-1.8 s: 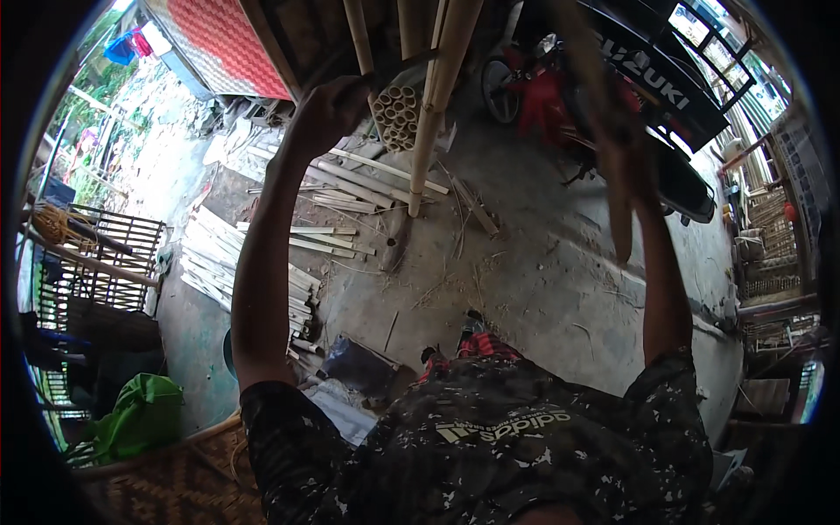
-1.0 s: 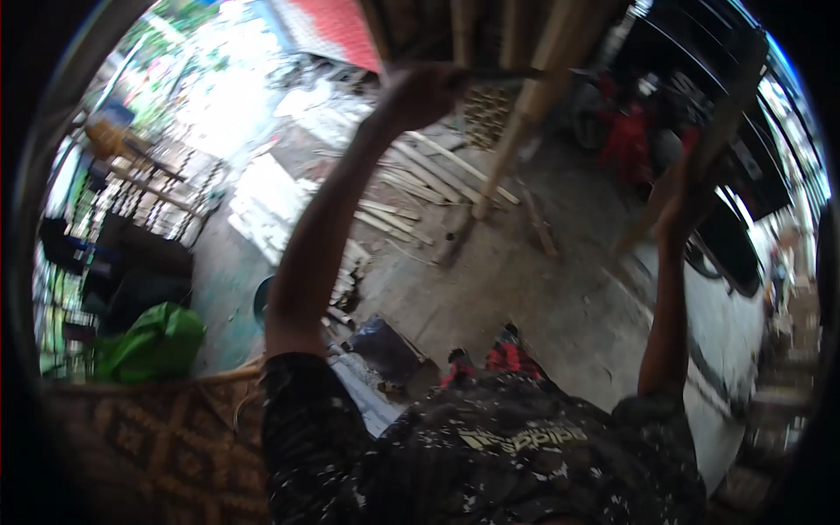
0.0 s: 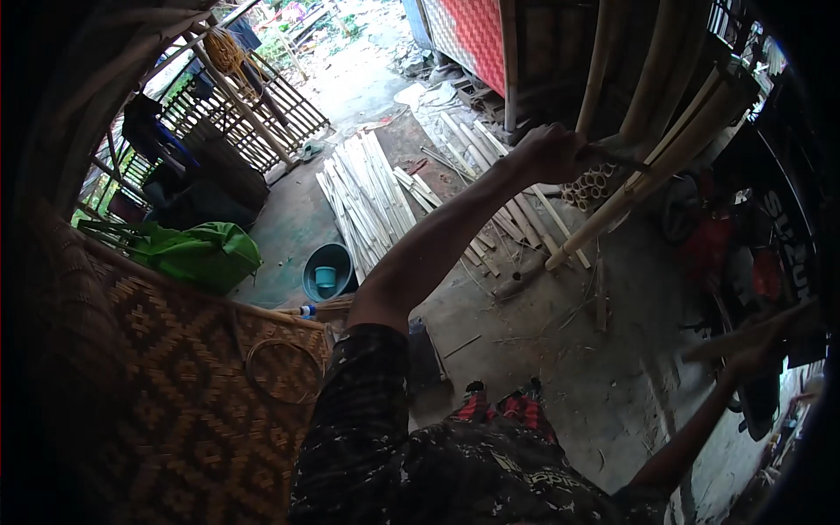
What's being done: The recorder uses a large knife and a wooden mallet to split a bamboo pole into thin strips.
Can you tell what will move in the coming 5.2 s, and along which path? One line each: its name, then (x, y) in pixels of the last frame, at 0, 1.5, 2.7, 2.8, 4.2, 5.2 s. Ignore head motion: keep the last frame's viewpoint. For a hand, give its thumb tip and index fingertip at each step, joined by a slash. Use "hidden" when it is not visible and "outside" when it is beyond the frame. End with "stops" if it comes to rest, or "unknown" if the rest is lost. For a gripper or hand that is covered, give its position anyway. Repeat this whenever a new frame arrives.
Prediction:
large knife: (612, 157) (625, 178) (621, 187) (639, 193) (617, 204) (590, 196)
long wooden mallet stick: (753, 337) (761, 321) (779, 318) (698, 309) (692, 275) (634, 260)
long bamboo pole: (646, 181) (645, 210) (645, 210) (661, 213) (670, 196) (653, 178)
left hand: (599, 159)/(584, 156) (613, 175)/(599, 165) (607, 189)/(607, 179) (619, 192)/(619, 182) (601, 207)/(599, 198) (577, 199)/(579, 194)
right hand: (754, 320)/(752, 305) (758, 292)/(752, 290) (772, 294)/(765, 291) (718, 318)/(725, 312) (676, 294)/(678, 301) (627, 283)/(633, 292)

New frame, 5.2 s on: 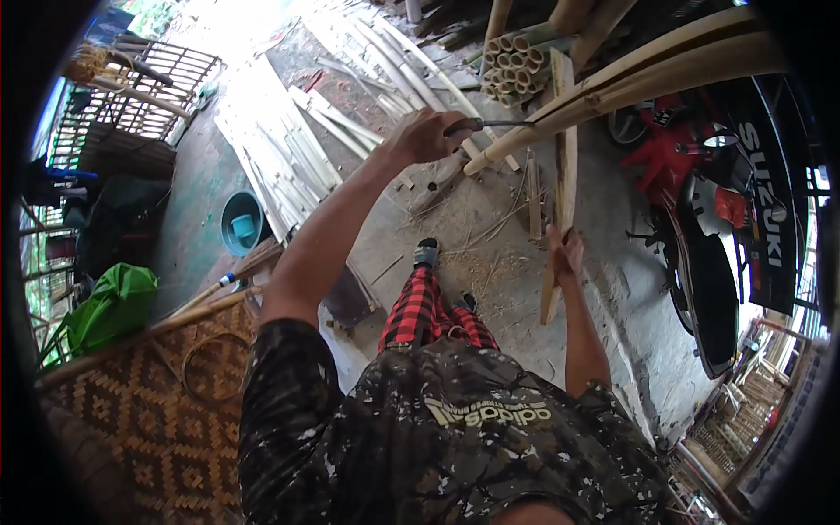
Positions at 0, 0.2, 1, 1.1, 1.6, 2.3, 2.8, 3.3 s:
large knife: (488, 123) (484, 117) (479, 129) (490, 134) (477, 135) (494, 138) (475, 141) (471, 141)
long wooden mallet stick: (563, 190) (623, 195) (676, 224) (563, 207) (665, 226) (567, 206) (647, 221) (623, 187)
long bamboo pole: (591, 98) (579, 81) (580, 92) (596, 104) (593, 97) (595, 113) (583, 111) (568, 107)
left hand: (468, 131)/(472, 121) (463, 126)/(465, 117) (468, 139)/(469, 132) (471, 142)/(471, 136) (462, 145)/(459, 140) (476, 149)/(472, 143) (461, 150)/(461, 142) (457, 150)/(454, 143)
right hand: (552, 221)/(561, 228) (605, 211)/(601, 219) (633, 225)/(632, 218) (546, 236)/(562, 238) (632, 220)/(623, 213) (557, 229)/(565, 233) (614, 211)/(607, 215) (594, 203)/(595, 206)

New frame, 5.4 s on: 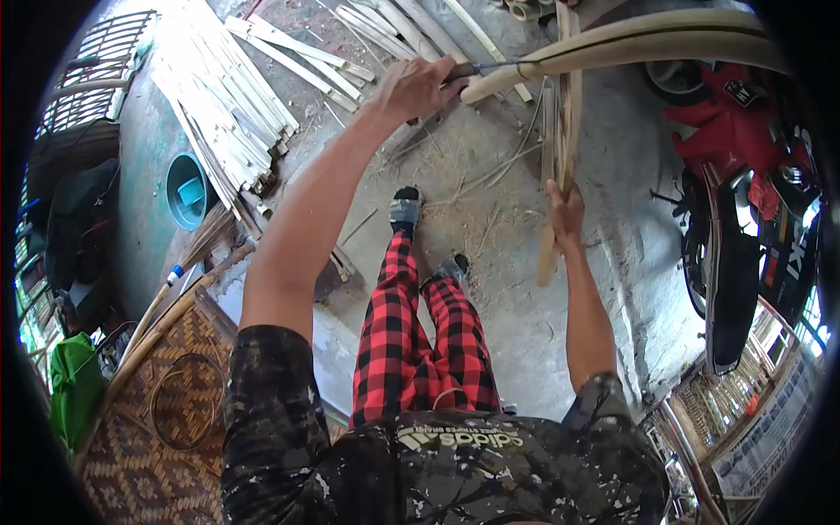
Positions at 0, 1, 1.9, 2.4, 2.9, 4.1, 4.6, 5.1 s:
large knife: (480, 67) (458, 59) (481, 83) (494, 79) (488, 73) (463, 90) (467, 144) (472, 226)
long wooden mallet stick: (567, 151) (686, 188) (590, 145) (573, 157) (571, 157) (524, 180) stops
long bamboo pole: (627, 42) (593, 26) (621, 55) (629, 66) (615, 43) (668, 78) hidden hidden
left hand: (469, 76)/(457, 66) (462, 71)/(445, 63) (474, 86)/(466, 76) (483, 91)/(473, 80) (474, 86)/(461, 80) (450, 102)/(442, 94) (536, 63)/(525, 33) unknown
right hand: (565, 174)/(571, 177) (643, 170)/(631, 170) (571, 168)/(572, 174) (563, 174)/(568, 178) (563, 177)/(568, 179) (602, 161)/(627, 161) unknown

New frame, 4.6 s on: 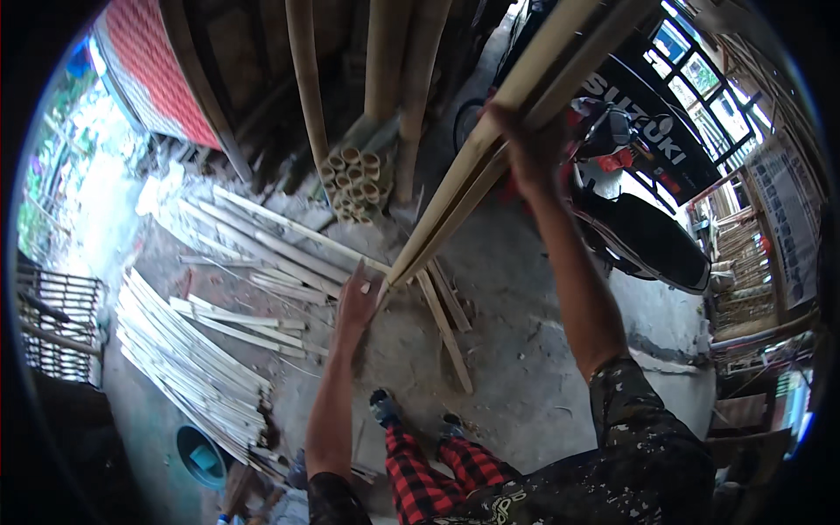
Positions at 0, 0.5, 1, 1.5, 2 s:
large knife: (377, 343) (402, 384) stops
long bamboo pole: (505, 129) (581, 10) (770, 106) (530, 79) (654, 324)
right hand: (488, 106)/(512, 94) (516, 177)/(568, 86) unknown

